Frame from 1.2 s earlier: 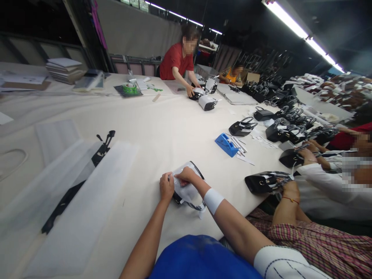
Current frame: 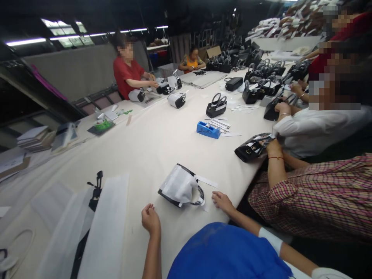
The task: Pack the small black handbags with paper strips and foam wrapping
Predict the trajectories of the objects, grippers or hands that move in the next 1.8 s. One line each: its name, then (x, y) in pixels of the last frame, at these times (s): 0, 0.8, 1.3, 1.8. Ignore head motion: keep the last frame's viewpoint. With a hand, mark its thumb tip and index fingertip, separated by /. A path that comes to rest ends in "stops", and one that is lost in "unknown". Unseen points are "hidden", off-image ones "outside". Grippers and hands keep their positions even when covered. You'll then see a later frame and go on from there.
foam-wrapped black handbag: (179, 186) (172, 186) (166, 197) (167, 196)
white paper strip: (207, 181) (200, 176) (205, 182) (206, 181)
left hand: (138, 208)/(139, 203) (147, 169)/(144, 171) (145, 184)/(138, 185) (157, 196)/(140, 191)
right hand: (200, 196)/(198, 195) (192, 170)/(189, 174) (205, 184)/(203, 186) (206, 184)/(203, 184)

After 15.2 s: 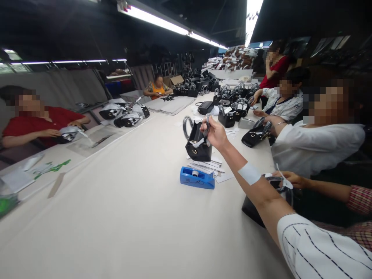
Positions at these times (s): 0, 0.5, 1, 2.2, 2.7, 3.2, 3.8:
small black handbag: (199, 148) outside hidden outside outside outside hidden
right hand: (197, 114)/(192, 120) outside unknown

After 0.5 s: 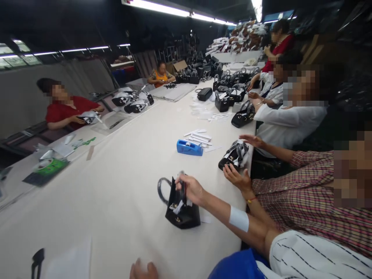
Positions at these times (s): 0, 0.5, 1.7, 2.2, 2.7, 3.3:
small black handbag: (183, 209) (199, 276) (202, 277) (198, 263) (202, 274) (206, 277)
white paper strip: (205, 219) (205, 219) (194, 218) (190, 207) (202, 237) outside
right hand: (168, 171)/(164, 181) outside (190, 227)/(189, 215) (187, 221)/(185, 223) (205, 251)/(206, 266) outside

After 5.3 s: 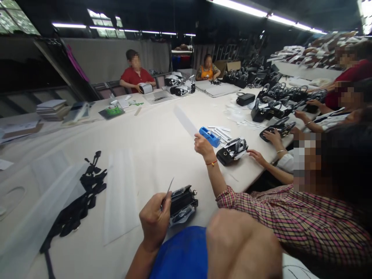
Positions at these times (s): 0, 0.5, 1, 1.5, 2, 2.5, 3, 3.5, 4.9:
white paper strip: (169, 189) (186, 203) (185, 221) (190, 196) (189, 195) (189, 195) (186, 214) (189, 212) (147, 217)
white paper strip: hidden hidden hidden hidden hidden hidden (182, 212) hidden (212, 186)
right hand: (186, 215)/(183, 213) (175, 199)/(182, 196) (179, 201)/(178, 201) (178, 196)/(175, 186) (178, 193)/(175, 186) (178, 194)/(175, 185) (179, 189)/(174, 186) (189, 184)/(189, 185) (200, 177)/(201, 171)

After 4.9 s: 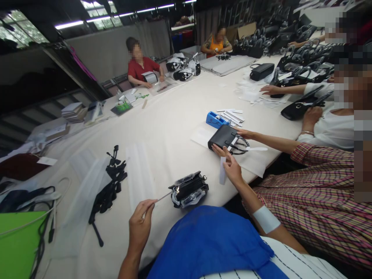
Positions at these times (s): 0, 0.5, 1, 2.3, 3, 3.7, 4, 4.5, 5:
white paper strip: (159, 199) (186, 184) (185, 184) (187, 185) (188, 185) (200, 203) (188, 187) (188, 188) (185, 181)
white paper strip: (223, 170) (208, 167) stops
left hand: (140, 206)/(142, 201) (157, 196)/(163, 188) (162, 193)/(165, 189) (161, 191)/(161, 185) (162, 191)/(160, 189) (171, 188)/(172, 182) (158, 187)/(162, 184) (162, 200)/(168, 193) (160, 190)/(162, 188)
right hand: (210, 162)/(211, 156) (184, 180)/(182, 181) (183, 184)/(179, 182) (185, 184)/(182, 178) (187, 182)/(183, 179) (178, 193)/(172, 188) (189, 181)/(184, 181) (186, 183)/(180, 182) (185, 182)/(180, 180)

